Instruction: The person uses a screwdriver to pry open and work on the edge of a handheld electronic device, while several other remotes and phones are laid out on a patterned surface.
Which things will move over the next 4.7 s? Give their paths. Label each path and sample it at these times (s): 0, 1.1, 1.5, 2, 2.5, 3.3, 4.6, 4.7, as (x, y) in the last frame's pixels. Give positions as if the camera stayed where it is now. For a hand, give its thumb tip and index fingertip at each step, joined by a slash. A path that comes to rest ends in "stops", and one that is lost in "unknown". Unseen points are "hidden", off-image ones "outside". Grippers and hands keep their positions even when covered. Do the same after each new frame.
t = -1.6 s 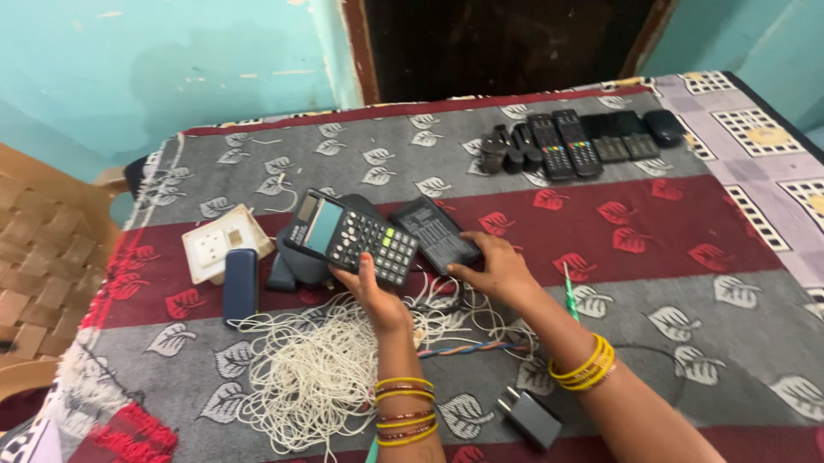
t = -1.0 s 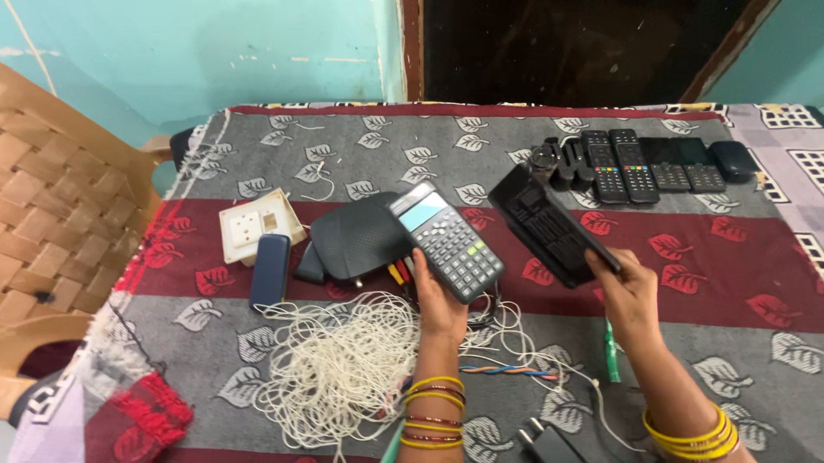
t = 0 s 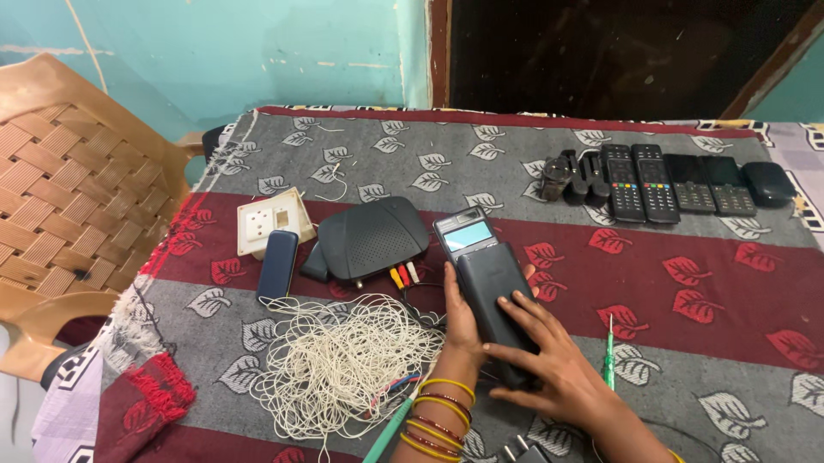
scientific calculator: (482, 277) (489, 279) (492, 277) (519, 298) (501, 303) (468, 294) (479, 300) (463, 288)
black calculator cover: (505, 313) (507, 308) (509, 305) (524, 295) (505, 303) (512, 304) (518, 304) (529, 302)
left hand: (445, 265)/(503, 254) (452, 264)/(515, 258) (456, 264)/(515, 254) (478, 274)/(545, 274) (451, 266)/(513, 260) (420, 271)/(476, 257) (429, 269)/(484, 257) (399, 262)/(459, 247)
right hand: (496, 392)/(484, 346) (498, 381)/(495, 334) (501, 379)/(501, 330) (506, 366)/(515, 317) (500, 377)/(502, 326) (513, 370)/(518, 320) (533, 365)/(532, 315) (543, 362)/(544, 313)

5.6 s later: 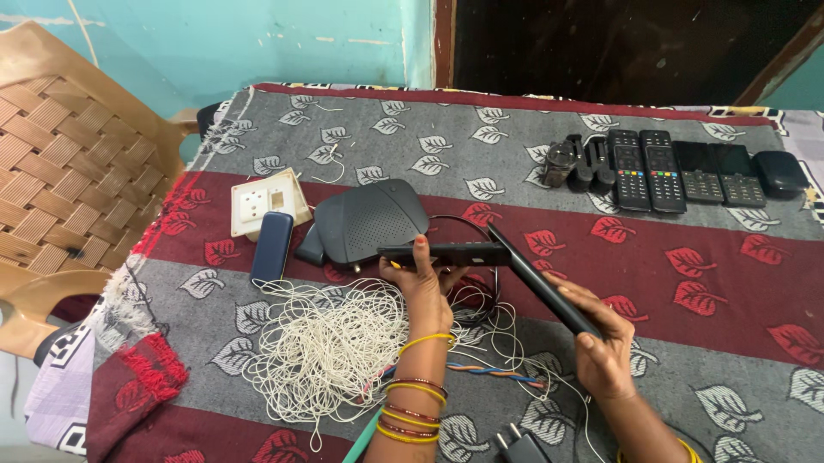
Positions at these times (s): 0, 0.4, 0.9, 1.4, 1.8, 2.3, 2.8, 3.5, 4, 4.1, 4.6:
scientific calculator: (444, 255) (443, 254) (473, 271) (517, 291) (506, 290) (505, 295) (537, 278) (499, 214) (501, 163) (481, 170) (475, 197)
black calculator cover: (545, 286) (535, 287) (518, 298) (520, 290) (506, 290) (505, 295) (537, 278) (499, 214) (501, 163) (481, 170) (475, 197)
left hand: (422, 238)/(391, 247) (421, 237)/(395, 239) (438, 241)/(417, 228) (478, 256)/(475, 234) (486, 255)/(484, 228) (412, 240)/(434, 240) (471, 251)/(477, 242) (463, 249)/(463, 238) stops
right hand: (582, 340)/(561, 294) (578, 342)/(555, 300) (565, 342)/(541, 304) (527, 353)/(526, 295) (510, 331)/(529, 280) (535, 307)/(533, 296) (544, 304)/(564, 273) (525, 233)/(538, 216) (510, 194)/(528, 175) (508, 209)/(511, 186) (491, 248)/(481, 226)

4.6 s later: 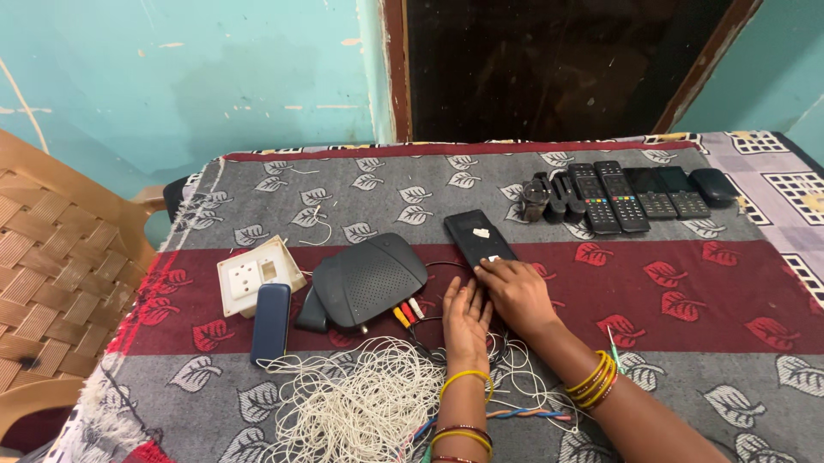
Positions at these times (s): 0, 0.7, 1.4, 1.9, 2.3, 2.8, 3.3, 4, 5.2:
scientific calculator: (482, 243) (494, 211) (502, 211) stops
black calculator cover: (482, 243) (494, 211) (502, 211) stops
blue keypad phone: (270, 323) (270, 323) (270, 323) (270, 323) (270, 323) (270, 323) (270, 323) (270, 323) (505, 321)
green screwdriver: (614, 351) (614, 351) (614, 351) (614, 351) (614, 351) (614, 351) (614, 351) (614, 351) (570, 336)
green toothbrush: outside outside outside outside outside (452, 447) outside outside outside
left hand: (459, 291)/(458, 276) (461, 292)/(459, 278) (459, 292)/(457, 277) (447, 281)/(449, 267) (504, 291)/(506, 280) (451, 435)/(438, 422) outside (220, 438)/(190, 418) (498, 326)/(473, 287)
right hand: (491, 287)/(479, 267) (500, 236)/(524, 220) (518, 260)/(529, 248) (572, 321)/(562, 307) (596, 327)/(605, 308) (585, 329)/(581, 313) (575, 346)/(571, 331) (575, 350)/(568, 336) (585, 351)/(581, 335)

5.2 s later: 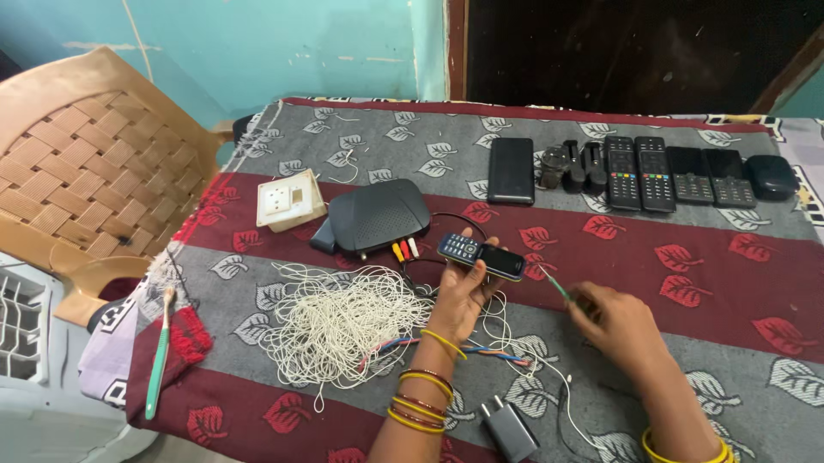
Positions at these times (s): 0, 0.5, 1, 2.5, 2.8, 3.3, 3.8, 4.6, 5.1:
blue keypad phone: (482, 256) (471, 246) (555, 286) (456, 251) (456, 250) (459, 252) (475, 261) (444, 259) (449, 260)
green screwdriver: (564, 295) (540, 285) (564, 300) (513, 308) (513, 309) (512, 307) (515, 323) (512, 315) (507, 316)
left hand: (481, 264)/(471, 230) (449, 241)/(488, 244) (533, 287)/(581, 300) (458, 239)/(457, 231) (458, 241)/(454, 230) (471, 243)/(460, 227) (484, 252)/(479, 237) (417, 244)/(432, 233) (422, 244)/(436, 233)
right hand: (571, 308)/(572, 293) (538, 296)/(541, 280) (559, 309)/(553, 311) (512, 315)/(510, 295) (511, 317)/(511, 297) (513, 315)/(512, 298) (510, 327)/(506, 313) (507, 322)/(507, 302) (502, 325)/(500, 304)

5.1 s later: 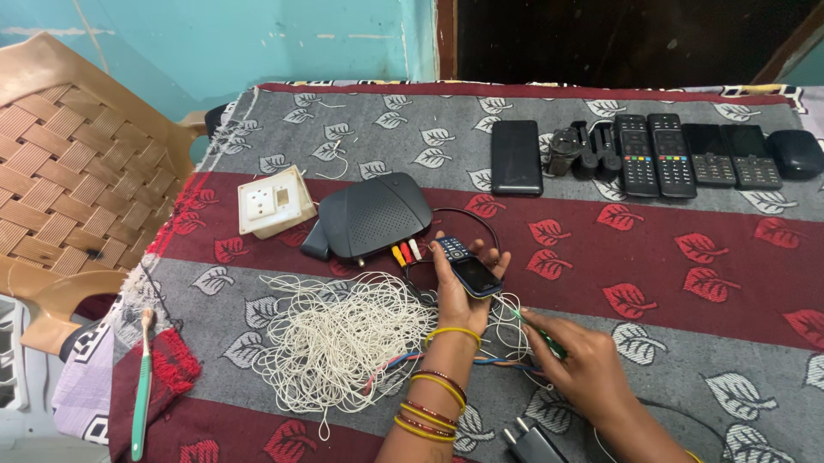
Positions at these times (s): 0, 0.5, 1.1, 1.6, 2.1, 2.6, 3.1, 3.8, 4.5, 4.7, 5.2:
blue keypad phone: (466, 266) (494, 274) (518, 281) (541, 312) (547, 325) (566, 280) (500, 295) (448, 274) (452, 271) (455, 271) (462, 276)
green screwdriver: (537, 331) (592, 293) (575, 298) (605, 295) (570, 331) (609, 324) (538, 350) (515, 322) (519, 321) (518, 324) (522, 330)
left hand: (431, 246)/(444, 231) (490, 248)/(502, 225) (542, 292)/(535, 248) (538, 315)/(555, 293) (538, 324)/(544, 308) (531, 277)/(521, 235) (457, 259)/(483, 241) (404, 255)/(428, 241) (407, 249)/(423, 234) (412, 246)/(430, 233) (422, 252)/(434, 242)
right hand: (528, 337)/(525, 313) (587, 298)/(592, 281) (578, 307)/(578, 289) (575, 312)/(583, 288) (542, 347)/(552, 312) (590, 310)/(599, 286) (528, 355)/(531, 313) (523, 339)/(520, 315) (524, 333)/(521, 312) (522, 338)/(520, 317) (520, 335)/(520, 321)

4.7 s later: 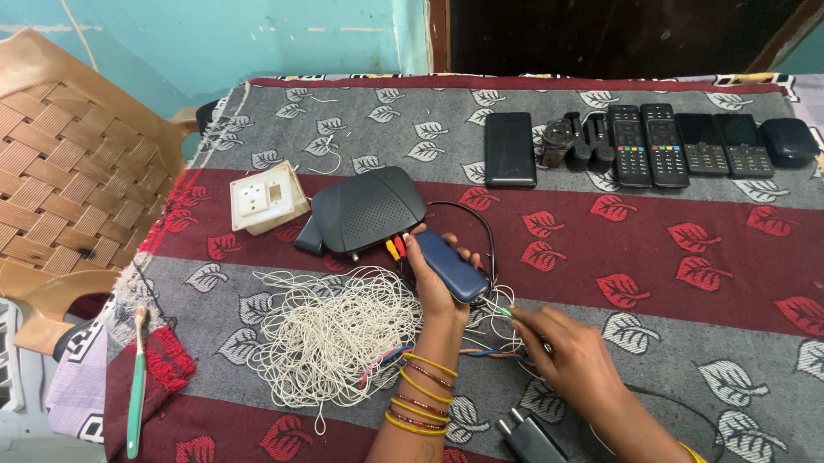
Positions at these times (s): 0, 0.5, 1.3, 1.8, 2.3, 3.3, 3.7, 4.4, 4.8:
blue keypad phone: (449, 265) (456, 270) (456, 269) (456, 267) (451, 269) (454, 263) (478, 250) (474, 245) (461, 246)
green screwdriver: (512, 316) (517, 323) (519, 322) (515, 329) (510, 326) (523, 307) (541, 291) (549, 307) (539, 306)
left hand: (406, 240)/(424, 227) (416, 247)/(428, 236) (414, 242)/(425, 238) (420, 236)/(431, 229) (428, 235)/(429, 229) (442, 236)/(428, 238) (499, 260)/(447, 226) (476, 241)/(494, 234) (435, 243)/(480, 232)
right hand: (517, 331)/(514, 310) (515, 327)/(515, 313) (516, 328)/(513, 309) (514, 336)/(510, 320) (511, 334)/(510, 320) (529, 316)/(522, 304) (550, 303)/(548, 291) (540, 310)/(541, 294) (536, 313)/(533, 293)

